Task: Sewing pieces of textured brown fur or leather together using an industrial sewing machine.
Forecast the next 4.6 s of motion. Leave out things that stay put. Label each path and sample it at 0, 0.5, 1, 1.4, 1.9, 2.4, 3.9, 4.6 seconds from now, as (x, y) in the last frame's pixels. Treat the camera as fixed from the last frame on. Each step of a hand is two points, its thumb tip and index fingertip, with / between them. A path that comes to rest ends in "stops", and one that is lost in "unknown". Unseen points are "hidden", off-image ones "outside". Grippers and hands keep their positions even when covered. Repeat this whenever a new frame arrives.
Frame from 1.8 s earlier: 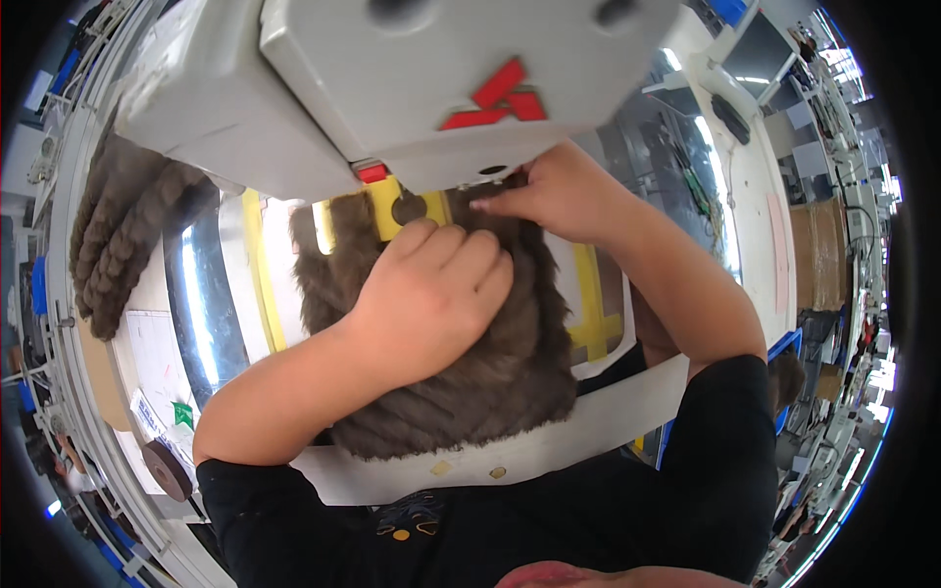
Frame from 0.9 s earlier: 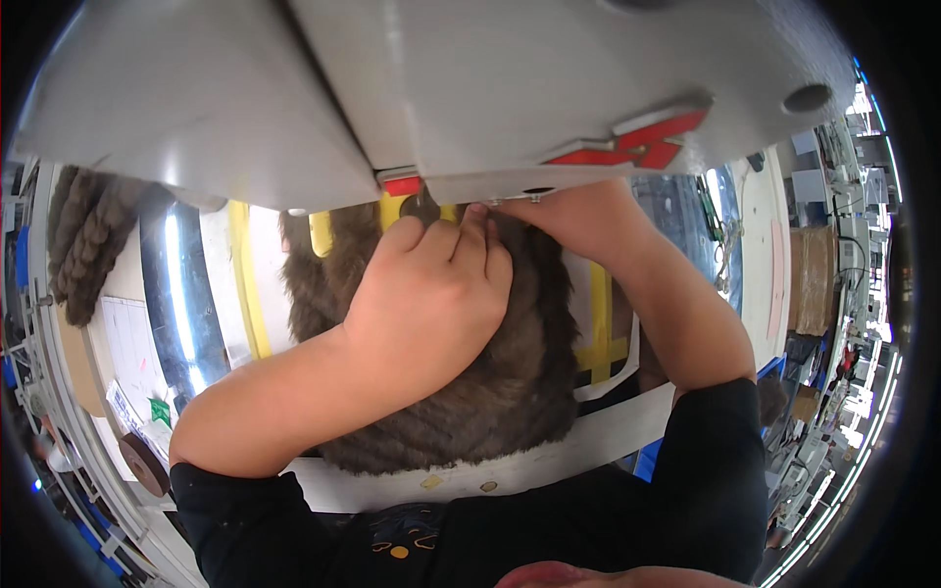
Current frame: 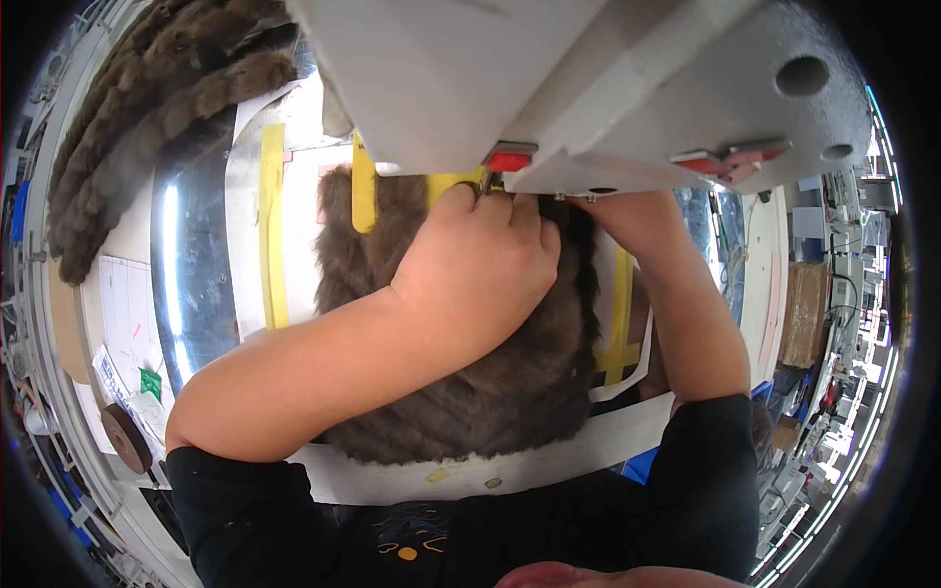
brown fur panel with black straps: (470, 353) (470, 354) (470, 355) (470, 354) (471, 352) (488, 341) (499, 342) (477, 326)
left hand: (503, 259)/(509, 245) (496, 260)/(503, 239) (495, 259)/(504, 240) (493, 253)/(506, 236) (492, 247)/(505, 230) (482, 246)/(496, 224) (490, 241)/(507, 219) (502, 299)/(542, 245)
right hand: (558, 190)/(559, 164) (544, 188)/(549, 155) (551, 181)/(549, 151) (550, 180)/(549, 154) (559, 183)/(555, 159) (576, 230)/(539, 215) (578, 220)/(553, 214) (591, 197)/(550, 186)

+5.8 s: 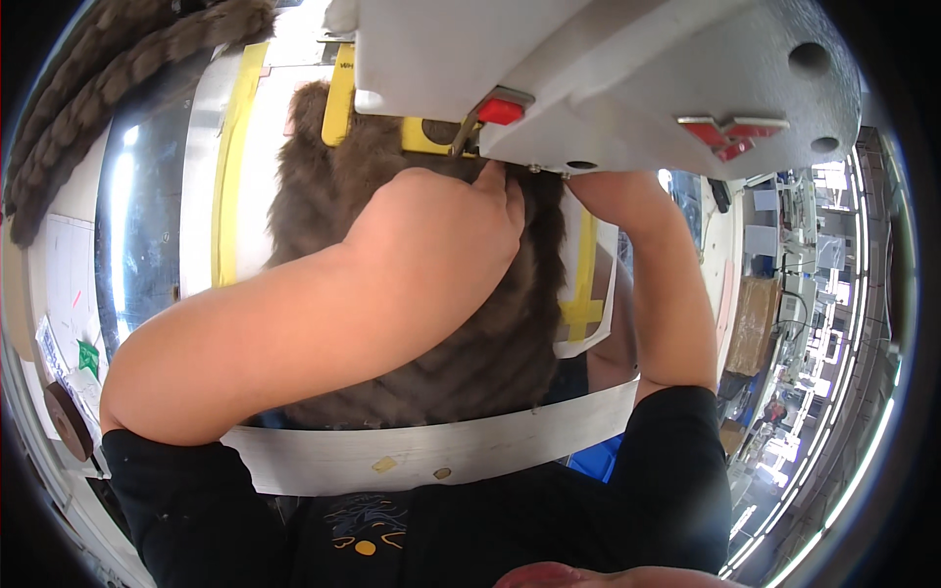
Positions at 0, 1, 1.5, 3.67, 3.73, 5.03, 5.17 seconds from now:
brown fur panel with black straps: (419, 279) (433, 301) (437, 305) (492, 306) (509, 306) (553, 396) (554, 399)
left hand: (449, 241)/(494, 181) (432, 221)/(457, 190) (431, 218)/(459, 188) (488, 342)/(490, 300) (496, 356)/(488, 324) (543, 365)/(504, 319) (534, 367)/(512, 333)
right hand: (559, 147)/(548, 128) (540, 204)/(499, 183) (535, 208)/(500, 188) (594, 253)/(575, 237) (604, 260)/(588, 240) (654, 385)/(671, 340) (655, 384)/(668, 337)

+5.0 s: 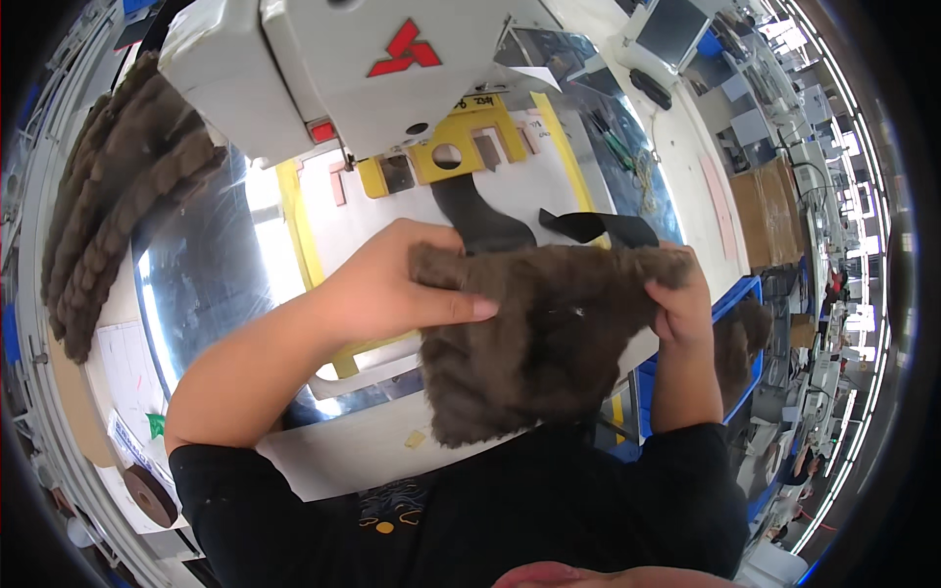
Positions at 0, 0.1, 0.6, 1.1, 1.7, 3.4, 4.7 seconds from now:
brown fur panel with black straps: (529, 331) (526, 331) (529, 341) (565, 362) (707, 267) (707, 353) hidden
left hand: (487, 300)/(451, 278) (483, 305)/(459, 285) (438, 303)/(448, 285) (429, 366)/(438, 385) (428, 289)/(439, 252) (445, 299)/(454, 278) (276, 496)/(254, 498)
right hand: (641, 290)/(640, 240) (634, 286)/(625, 237) (611, 297)/(609, 239) (648, 359)/(637, 326) (768, 298)/(771, 270) (728, 334)/(735, 320) (602, 202)/(595, 182)

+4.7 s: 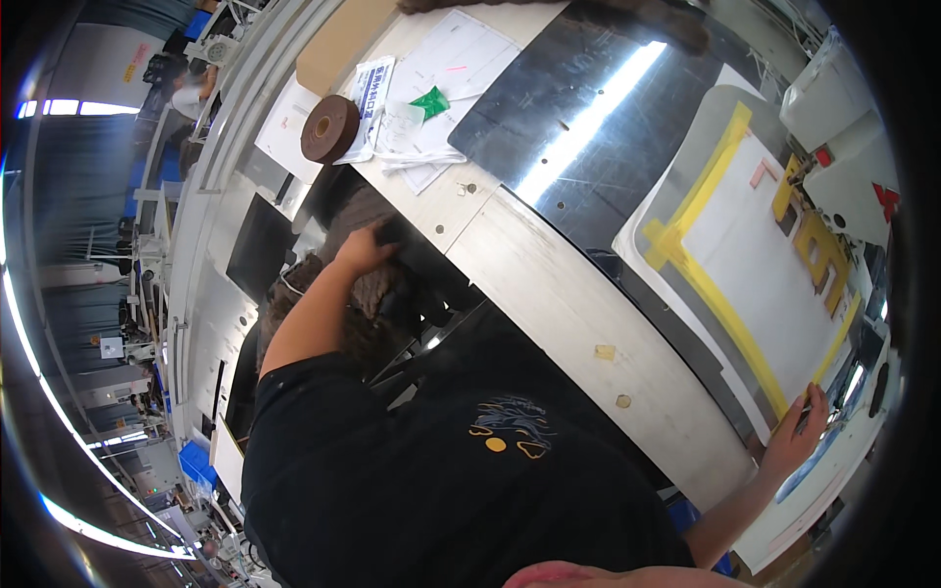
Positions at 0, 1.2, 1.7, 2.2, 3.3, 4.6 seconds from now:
brown fur panel with black straps: hidden (383, 258) (320, 214) (600, 213) (783, 437) (694, 472)
left hand: (399, 249)/(380, 231) (367, 263)/(370, 263) (268, 196)/(280, 191) (490, 77)/(552, 95) (695, 355)/(750, 355) (642, 397)/(686, 366)

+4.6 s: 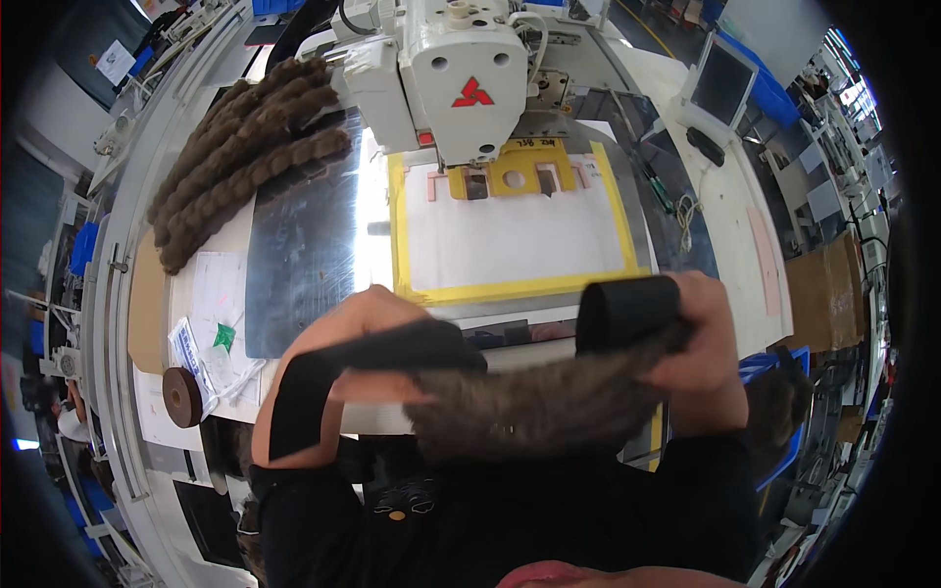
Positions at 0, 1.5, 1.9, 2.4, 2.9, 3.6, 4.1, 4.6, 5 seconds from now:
brown fur panel with black straps: (537, 400) (529, 304) (532, 300) (543, 311) (528, 297) (527, 273) stops
left hand: (431, 400)/(449, 356) (422, 142)/(421, 140) (438, 231)/(429, 216) (467, 280)/(465, 232) (443, 261)/(444, 230) (443, 216)/(434, 186) (435, 222)/(432, 200) (430, 229)/(425, 213) (427, 233)/(425, 215)
right hand: (631, 368)/(623, 309) (587, 154)/(594, 161) (606, 227)/(609, 206) (612, 265)/(615, 240) (589, 241)/(591, 219) (581, 205)/(585, 180) (579, 215)/(586, 183) (580, 213)/(585, 190) (583, 220)/(581, 195)

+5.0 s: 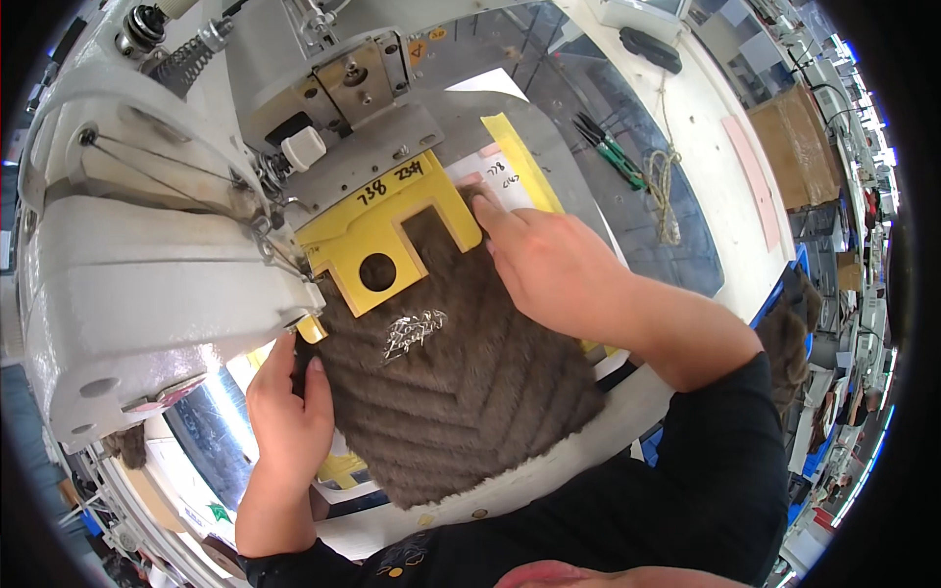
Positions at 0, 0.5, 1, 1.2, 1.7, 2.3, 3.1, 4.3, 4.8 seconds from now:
brown fur panel with black straps: (453, 360) (452, 360) (452, 358) (452, 357) (451, 355) (453, 355) (455, 333) (447, 320) (449, 467)
long brown fur strip: (129, 444) (129, 444) (129, 444) (129, 444) (129, 444) (129, 444) (129, 444) (148, 399) outside
left hand: (311, 363)/(296, 337) (304, 360)/(293, 359) (307, 362)/(293, 337) (303, 356)/(294, 332) (300, 338)/(294, 304) (302, 338)/(285, 306) (333, 314)/(301, 288) (156, 382)/(146, 372) (350, 451)/(344, 455)
right hand: (501, 251)/(486, 207) (498, 239)/(476, 186) (502, 247)/(484, 197) (501, 239)/(483, 200) (494, 227)/(480, 199) (499, 230)/(482, 194) (509, 196)/(487, 155) (497, 211)/(480, 163) (432, 450)/(363, 418)

